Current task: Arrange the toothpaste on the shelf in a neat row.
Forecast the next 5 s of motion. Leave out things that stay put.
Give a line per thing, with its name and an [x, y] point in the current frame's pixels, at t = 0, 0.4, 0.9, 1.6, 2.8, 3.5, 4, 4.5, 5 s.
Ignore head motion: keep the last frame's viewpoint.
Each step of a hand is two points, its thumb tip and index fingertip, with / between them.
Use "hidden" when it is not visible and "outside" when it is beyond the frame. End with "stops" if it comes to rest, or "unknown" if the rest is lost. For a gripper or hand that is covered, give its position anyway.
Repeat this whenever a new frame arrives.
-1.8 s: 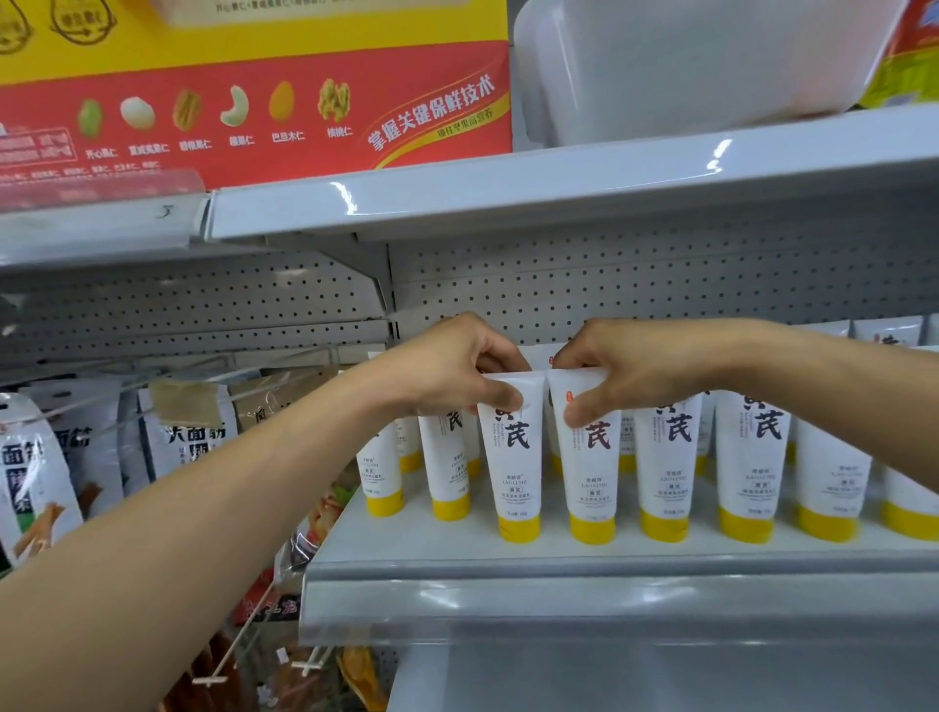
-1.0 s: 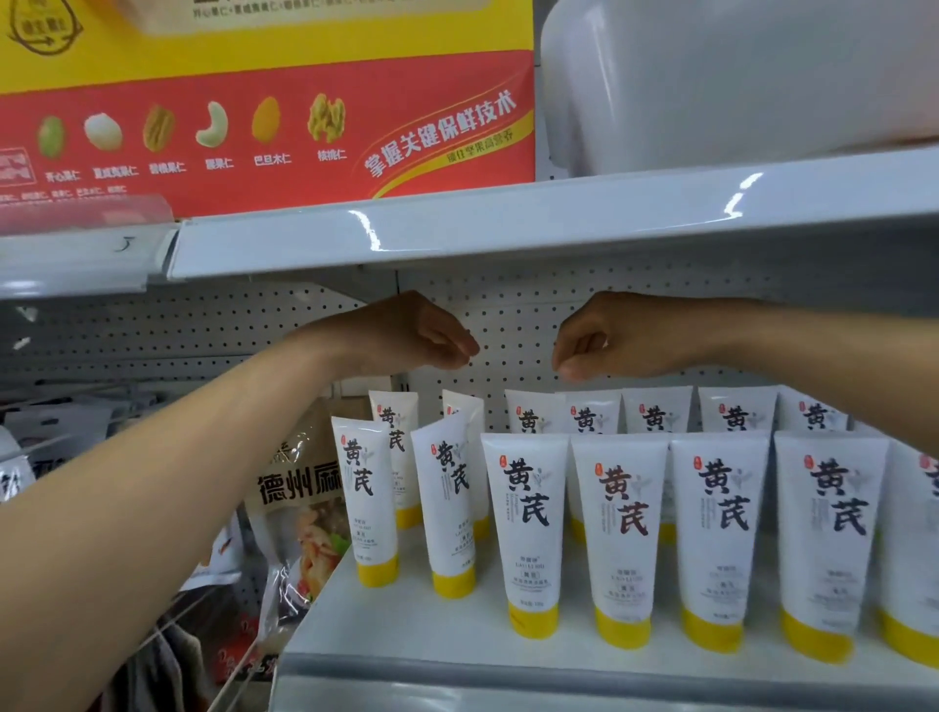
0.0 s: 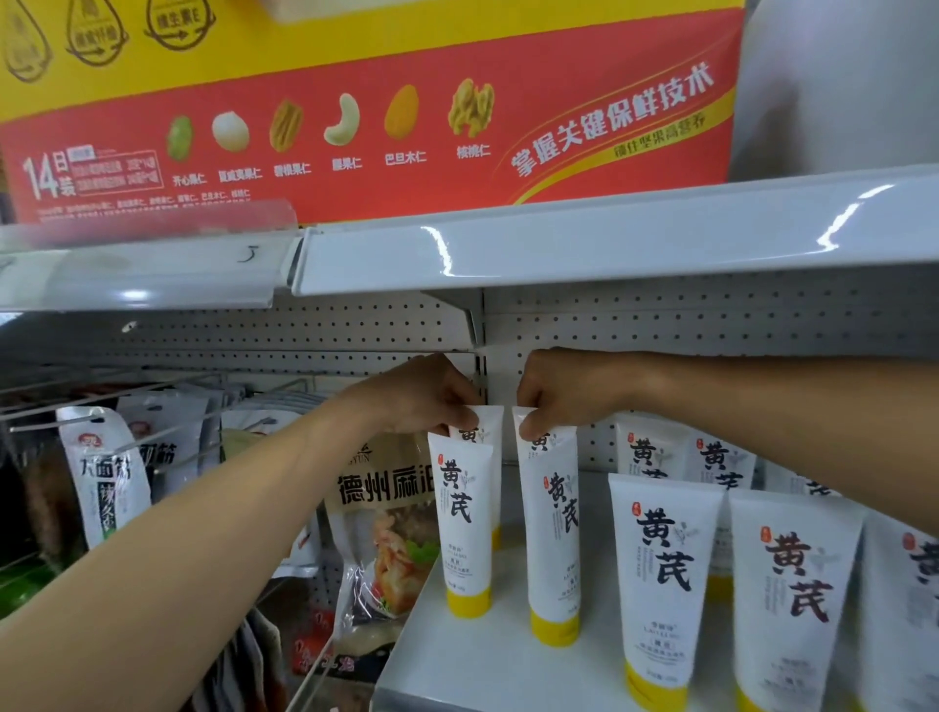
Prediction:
white tube with yellow cap: [464, 521] [464, 521] [464, 524] [448, 563] [447, 584] stops
white tube with yellow cap: [553, 536] [553, 536] [553, 536] [543, 562] [527, 584] stops
white tube with yellow cap: [531, 435] [528, 440] [542, 453] [542, 453] [542, 453] [542, 453] [542, 453] [561, 460] [569, 478]
white tube with yellow cap: [650, 448] [650, 448] [650, 448] [650, 448] [650, 448] [651, 450] [628, 447] stops
left hand: [474, 422]/[484, 418] [477, 425]/[487, 423] [481, 419]/[491, 407] [449, 505]/[473, 485] [516, 380]/[529, 374] [647, 445]/[647, 434] [626, 437]/[622, 419] [566, 441]/[568, 408] [567, 444]/[562, 424]
right hand: [520, 429]/[539, 429] [518, 434]/[526, 437] [518, 412]/[522, 419] [527, 509]/[534, 517] [602, 378]/[601, 388] [697, 466]/[699, 458] [681, 452]/[686, 451] [645, 441]/[635, 424] [625, 442]/[637, 445]

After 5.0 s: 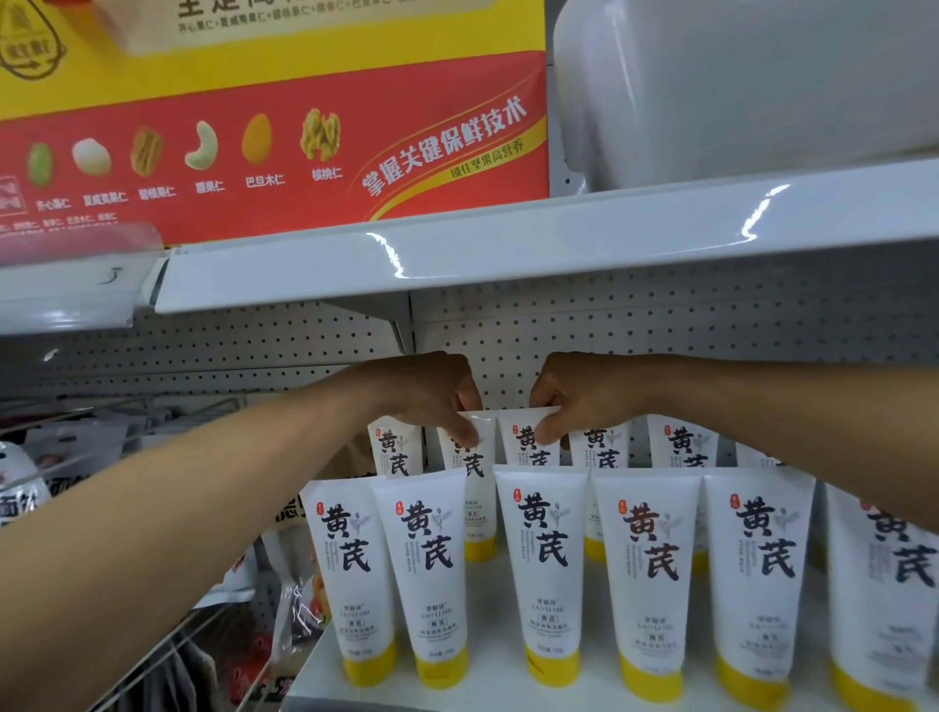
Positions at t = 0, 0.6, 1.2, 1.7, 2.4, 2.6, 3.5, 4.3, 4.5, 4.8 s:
white tube with yellow cap: [761, 457] [761, 457] [761, 457] [761, 457] [761, 457] [761, 457] [767, 433] stops
left hand: [479, 442]/[478, 424] [475, 448]/[479, 422] [479, 449]/[482, 418] [602, 430]/[601, 398] [602, 427]/[607, 418] [609, 433]/[609, 420] [660, 408]/[656, 381] [688, 432]/[688, 418] [688, 426]/[693, 417] [682, 428]/[687, 416]
right hand: [531, 436]/[541, 438] [538, 427]/[534, 421] [631, 437]/[612, 411] [667, 457]/[668, 449] [663, 451]/[671, 440] [655, 441]/[659, 432] [754, 438]/[762, 433] [846, 441]/[811, 421] [804, 438]/[789, 430] [790, 431]/[777, 431]

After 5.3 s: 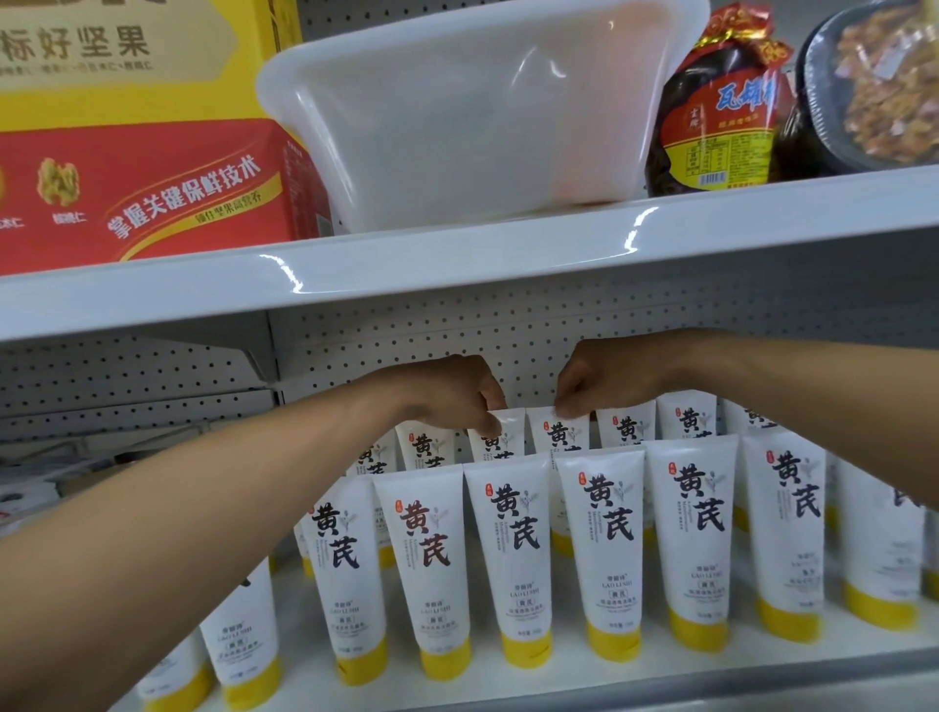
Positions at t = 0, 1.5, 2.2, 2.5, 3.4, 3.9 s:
white tube with yellow cap: [175, 677] [175, 677] [175, 677] [175, 677] [123, 630] [183, 589]
white tube with yellow cap: [241, 631] [241, 631] [241, 592] [237, 594] [157, 652] [240, 589]
white tube with yellow cap: [348, 578] [348, 578] [338, 581] [332, 583] [228, 636] [228, 636]
left hand: [501, 430]/[508, 421] [294, 453]/[317, 440] [250, 542]/[245, 534] [247, 540]/[252, 529] [141, 647]/[98, 530] [198, 672]/[169, 606]
right hand: [554, 415]/[568, 427] [356, 472]/[363, 462] [316, 542]/[328, 537] [315, 543]/[329, 538] [174, 687]/[169, 630] outside/[218, 643]

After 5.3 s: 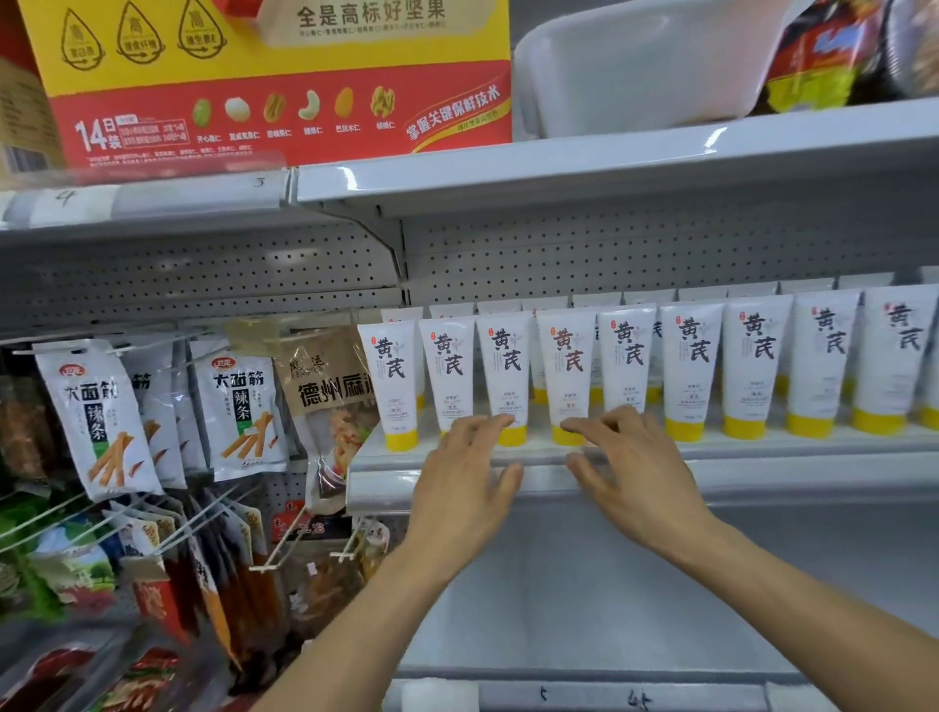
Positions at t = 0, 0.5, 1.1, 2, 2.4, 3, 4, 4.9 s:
white tube with yellow cap: [889, 358] [889, 358] [889, 358] [889, 358] [889, 358] [889, 358] [888, 354] [858, 347]
white tube with yellow cap: hidden outside outside outside outside outside outside [933, 351]
left hand: [518, 459]/[508, 407] [526, 441]/[527, 399] [592, 460]/[587, 425] [663, 450]/[651, 407] [799, 458]/[779, 409] [793, 440]/[776, 391] outside/[924, 387] [906, 402]/[884, 345]
right hand: [572, 459]/[567, 428] [547, 446]/[548, 418] [633, 445]/[623, 424] [703, 439]/[684, 408] [825, 438]/[804, 411] [819, 448]/[796, 405] outside [934, 408]/outside

